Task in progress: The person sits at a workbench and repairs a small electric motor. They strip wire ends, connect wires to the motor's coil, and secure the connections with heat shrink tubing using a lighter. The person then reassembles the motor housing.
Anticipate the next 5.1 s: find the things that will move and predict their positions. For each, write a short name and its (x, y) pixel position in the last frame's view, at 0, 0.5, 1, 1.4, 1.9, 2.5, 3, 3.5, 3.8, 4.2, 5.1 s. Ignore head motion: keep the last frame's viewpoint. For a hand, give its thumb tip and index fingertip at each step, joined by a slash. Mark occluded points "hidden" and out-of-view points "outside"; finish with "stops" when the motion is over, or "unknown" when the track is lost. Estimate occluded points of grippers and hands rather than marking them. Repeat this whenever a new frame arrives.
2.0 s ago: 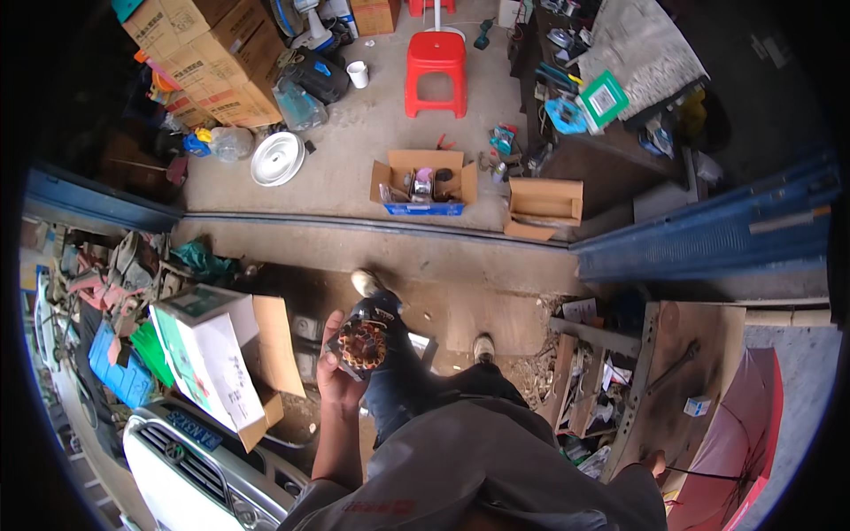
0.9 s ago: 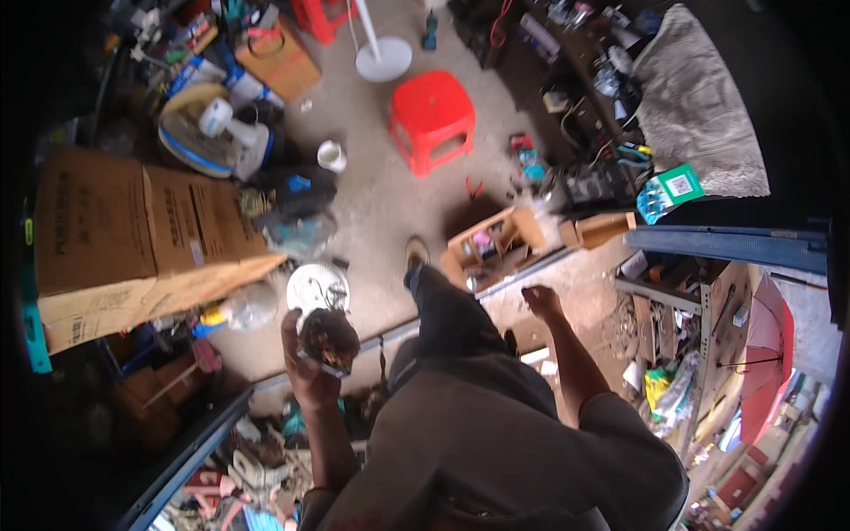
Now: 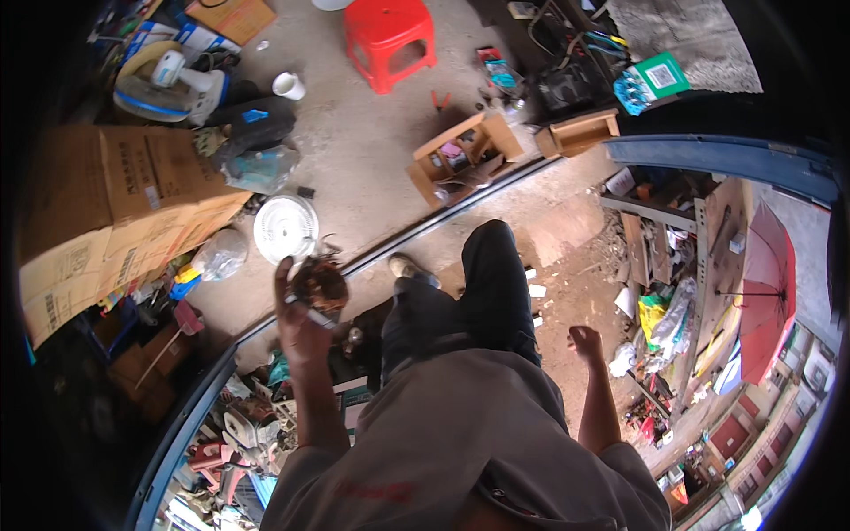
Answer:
copper-wound motor stator with wires: (319, 288) (446, 270) (487, 279) (593, 313) (622, 321) (583, 317) (557, 376) (603, 347) (607, 333) (517, 355) (267, 163)
left hand: (301, 309)/(291, 257) (442, 293)/(401, 254) (494, 308)/(443, 276) (605, 331)/(559, 325) (635, 337)/(597, 340) (592, 337)/(554, 330) (569, 398)/(532, 388) (610, 364)/(574, 358) (614, 352)/(576, 346) (523, 376)/(487, 362) (239, 195)/(242, 145)
right hand: (569, 329)/(567, 330) (651, 241)/(647, 246) (652, 167)/(649, 163) (653, 161)/(649, 158) (640, 149)/(636, 144) (656, 160)/(652, 155) (608, 171)/(603, 165) (610, 166)/(602, 160) (617, 149)/(613, 144) (539, 177)/(535, 169) (369, 201)/(350, 153)

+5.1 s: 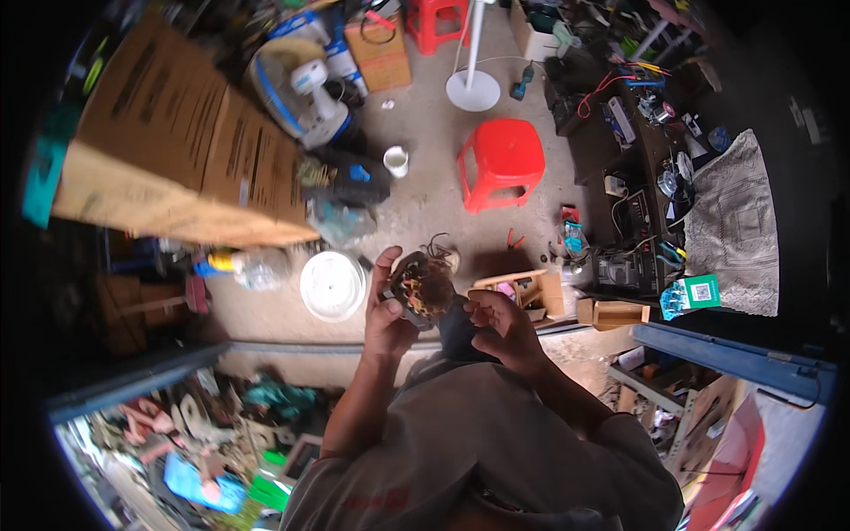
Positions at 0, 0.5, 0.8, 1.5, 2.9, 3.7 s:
copper-wound motor stator with wires: (422, 287) (482, 121) (522, 65) (586, 34) (637, 201) (623, 220)
left hand: (395, 305)/(398, 248) (466, 113)/(468, 89) (511, 46)/(522, 46) (580, 25)/(579, 23) (662, 159)/(676, 158) (661, 189)/(685, 183)
right hand: (469, 342)/(470, 297) (469, 147)/(482, 148) (504, 74)/(521, 90) (576, 31)/(587, 43) (618, 178)/(640, 210) (610, 203)/(629, 235)

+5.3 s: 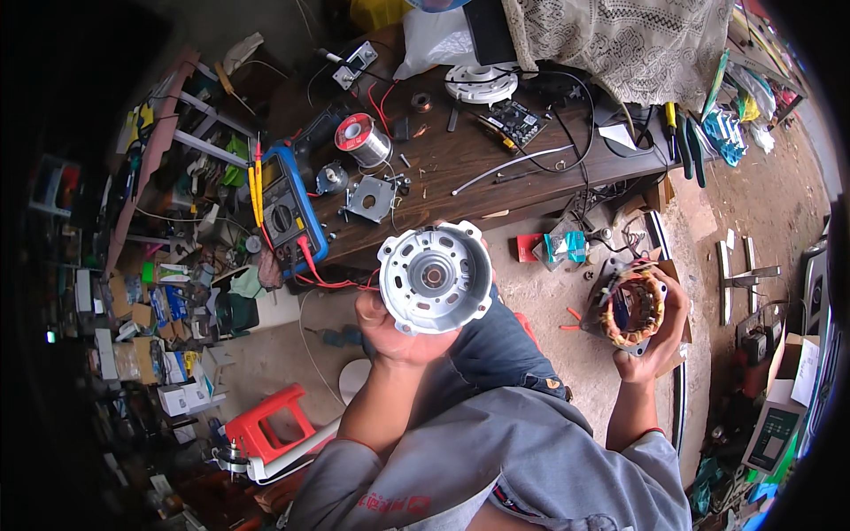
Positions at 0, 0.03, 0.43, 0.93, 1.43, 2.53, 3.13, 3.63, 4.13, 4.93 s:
copper-wound motor stator with wires: (631, 308) (629, 309) (596, 313) (554, 328) (533, 332) (500, 333) (498, 333) (497, 333) (492, 357) (482, 372)
silver motor housing end cap: (434, 276) (436, 277) (455, 303) (476, 309) (472, 322) (475, 323) (478, 321) (480, 326) (472, 348) (464, 348)
left hand: (359, 297)/(438, 221) (362, 298)/(437, 223) (407, 328)/(452, 247) (440, 328)/(467, 259) (454, 353)/(457, 269) (474, 356)/(467, 273) (481, 355)/(470, 276) (498, 360)/(475, 283) (449, 355)/(481, 308) (434, 368)/(470, 322)
right hand: (615, 351)/(658, 274) (613, 352)/(656, 274) (576, 362)/(633, 279) (552, 356)/(600, 300) (540, 360)/(564, 307) (521, 351)/(507, 318) (519, 354)/(501, 315) (517, 361)/(496, 319) (514, 434)/(545, 345) (495, 411)/(525, 317)

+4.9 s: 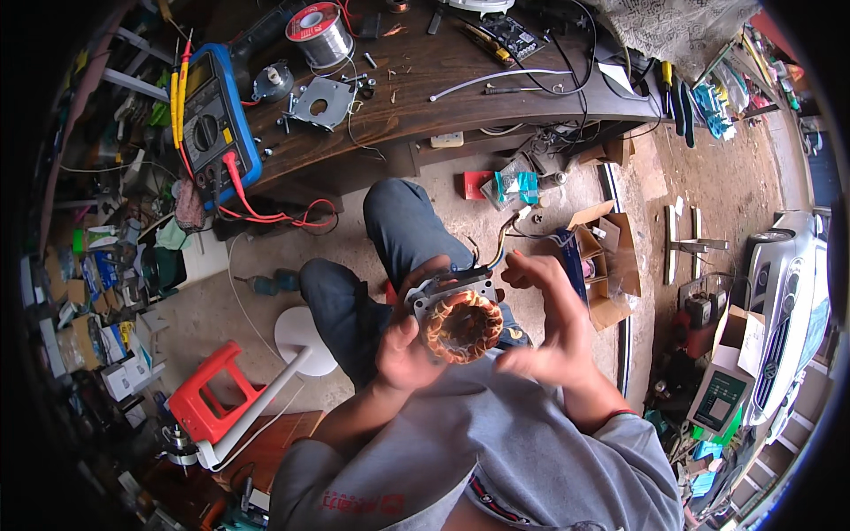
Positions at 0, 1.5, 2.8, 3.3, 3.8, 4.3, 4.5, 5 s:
copper-wound motor stator with wires: (461, 323) (476, 339) (467, 345) (457, 354) (448, 355) stops
silver motor housing end cap: (436, 292) (445, 325) (441, 343) hidden hidden hidden hidden hidden
left hand: (404, 320)/(440, 261) (441, 347)/(459, 283) (434, 313)/(455, 296) (428, 294)/(465, 288) (424, 296)/(453, 280) (422, 303)/(448, 301) (420, 300)/(454, 284) (427, 298)/(454, 290)
right hand: (485, 371)/(515, 255) (502, 270)/(486, 255) (455, 308)/(463, 293) (450, 263)/(446, 274) (454, 268)/(444, 270) (455, 273)/(443, 274) (454, 278)/(444, 277) (463, 273)/(459, 263)

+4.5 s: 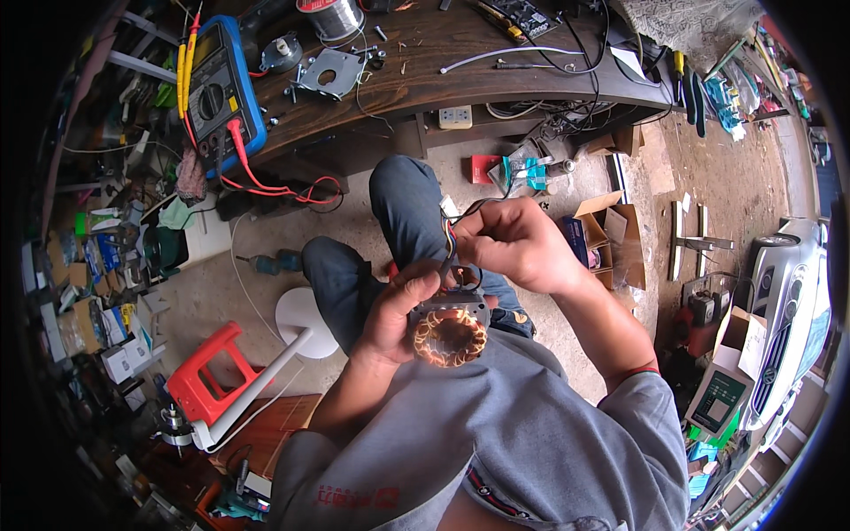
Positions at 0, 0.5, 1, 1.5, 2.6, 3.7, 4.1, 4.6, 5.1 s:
left hand: (425, 274)/(460, 261) (432, 273)/(460, 267) (441, 281)/(457, 274) (454, 280)/(476, 280) (438, 270)/(463, 262) (438, 277)/(454, 271) (440, 280)/(459, 278) (446, 281)/(468, 271) (448, 281)/(466, 280)
right hand: (461, 252)/(450, 251) (470, 247)/(467, 237) (470, 256)/(470, 250) (480, 266)/(475, 259) (466, 237)/(467, 239) (463, 252)/(463, 248) (461, 245)/(460, 242) (459, 256)/(463, 254) (458, 251)/(463, 248)

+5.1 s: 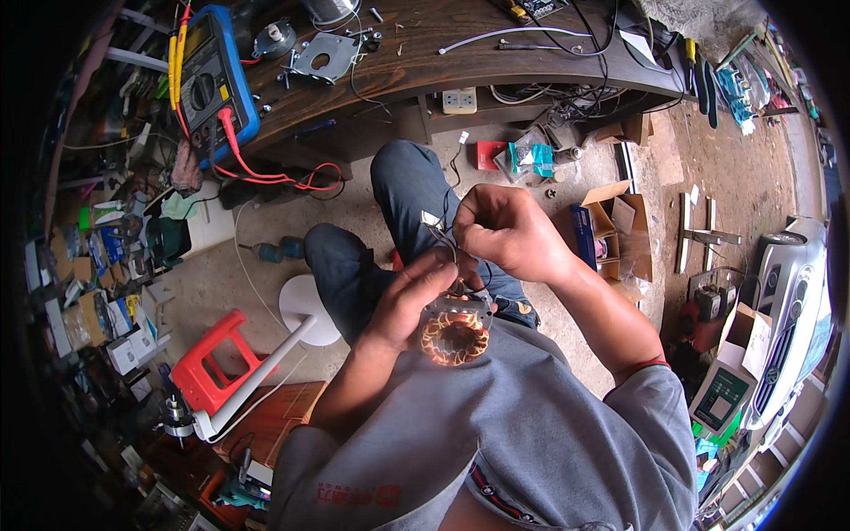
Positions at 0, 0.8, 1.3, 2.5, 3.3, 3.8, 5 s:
left hand: (448, 271)/(467, 270) (443, 272)/(465, 279) (445, 276)/(465, 286) (437, 267)/(455, 277) (430, 262)/(464, 268) (444, 265)/(470, 269) (444, 263)/(466, 261)
right hand: (459, 240)/(464, 237) (461, 245)/(451, 252) (457, 249)/(452, 262) (460, 233)/(458, 253) (458, 254)/(454, 252) stops

